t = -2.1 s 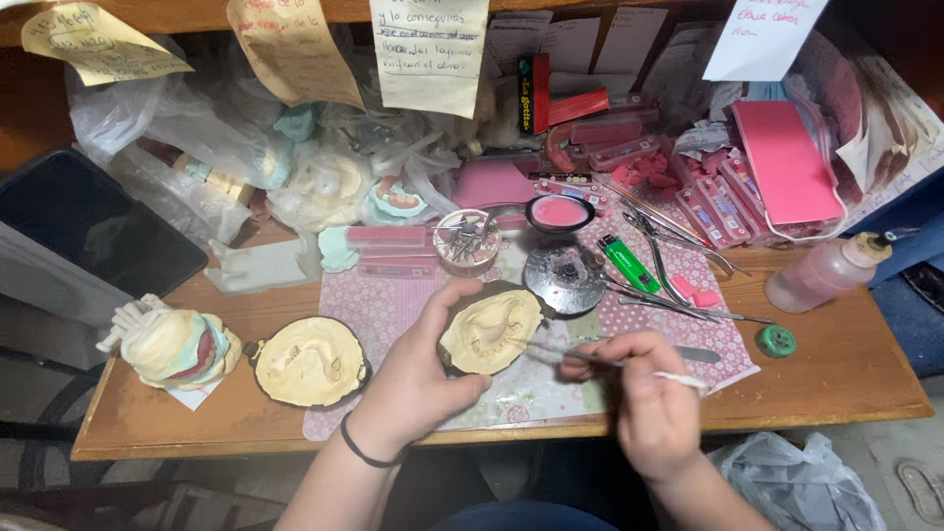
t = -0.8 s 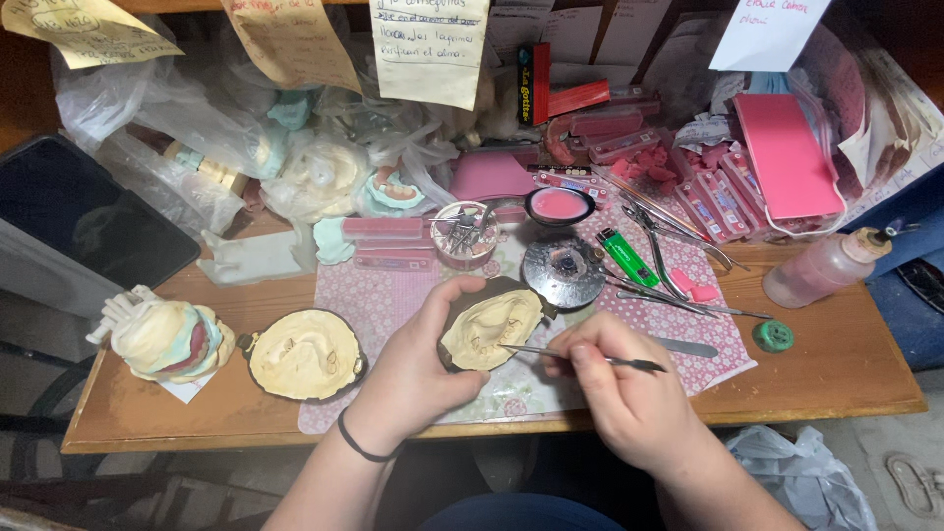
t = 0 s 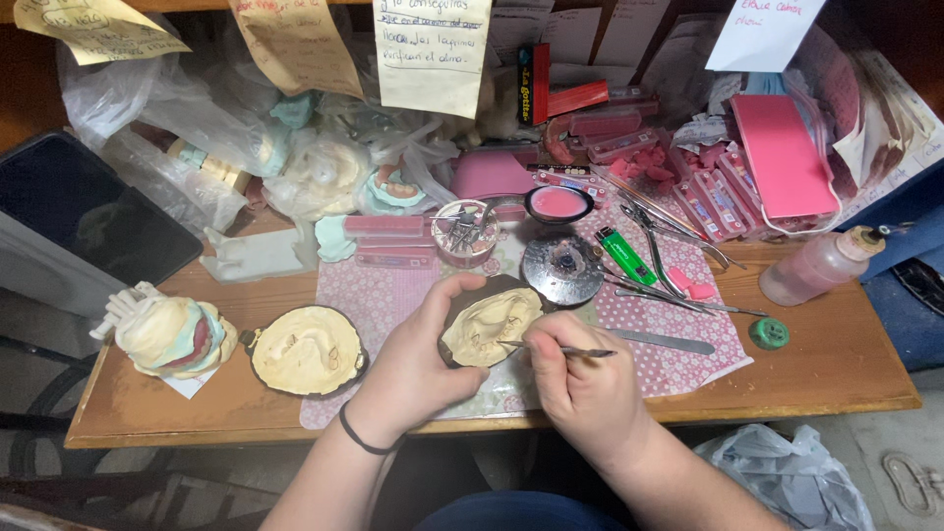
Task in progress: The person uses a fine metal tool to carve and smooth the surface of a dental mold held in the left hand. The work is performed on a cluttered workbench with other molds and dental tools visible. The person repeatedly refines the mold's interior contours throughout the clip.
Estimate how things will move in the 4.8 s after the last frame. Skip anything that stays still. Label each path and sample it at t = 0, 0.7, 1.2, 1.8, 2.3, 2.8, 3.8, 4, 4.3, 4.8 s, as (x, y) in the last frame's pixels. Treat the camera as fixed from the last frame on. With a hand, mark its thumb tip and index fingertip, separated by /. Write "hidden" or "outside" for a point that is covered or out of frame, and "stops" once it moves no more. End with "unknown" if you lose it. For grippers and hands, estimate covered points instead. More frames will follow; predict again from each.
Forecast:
thin metal carving tool: (558, 348) (553, 338) (563, 322) (587, 340) (595, 336) (609, 337) (654, 290) stops
right hand: (539, 336)/(533, 352) (537, 336)/(529, 345) (547, 312)/(569, 359) (578, 332)/(543, 343) (591, 327)/(552, 336) (608, 326)/(574, 338) (673, 282)/(634, 272) stops

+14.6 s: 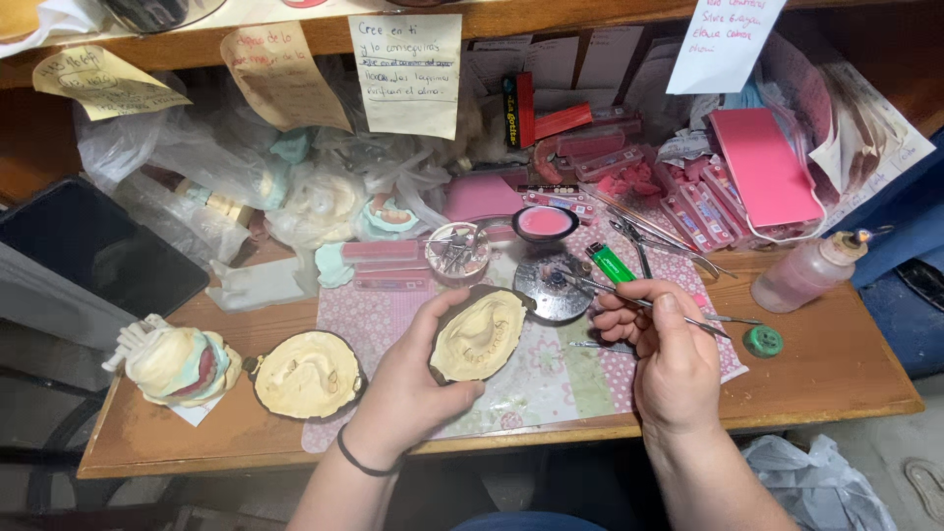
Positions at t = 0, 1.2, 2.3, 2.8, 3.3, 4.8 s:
thin metal carving tool: (643, 304) (583, 375) (546, 366) (538, 362) (539, 381) (583, 365)
right hand: (664, 295)/(625, 292) (603, 373)/(576, 373) (533, 357)/(546, 378) (523, 351)/(522, 366) (529, 378)/(511, 388) (579, 357)/(552, 355)

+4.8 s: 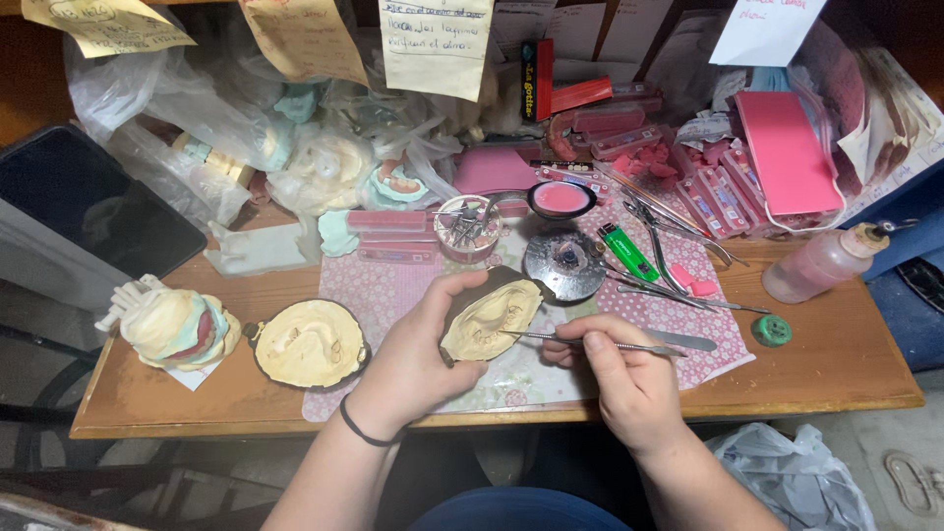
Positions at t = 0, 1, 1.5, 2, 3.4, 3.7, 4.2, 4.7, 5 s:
thin metal carving tool: (594, 344) (583, 328) (584, 358) (600, 381) (657, 283) stops
left hand: (475, 367)/(483, 280) (476, 368)/(484, 280) (473, 367)/(484, 281) (472, 368)/(483, 281) (485, 382)/(485, 275) (491, 377)/(486, 277) (493, 376)/(472, 261) (498, 375)/(478, 267) (497, 377)/(477, 267)
right hand: (591, 336)/(562, 333) (574, 321)/(549, 330) (576, 353)/(546, 349) (593, 379)/(561, 374) (674, 272)/(637, 267) (677, 276)/(640, 269) stops

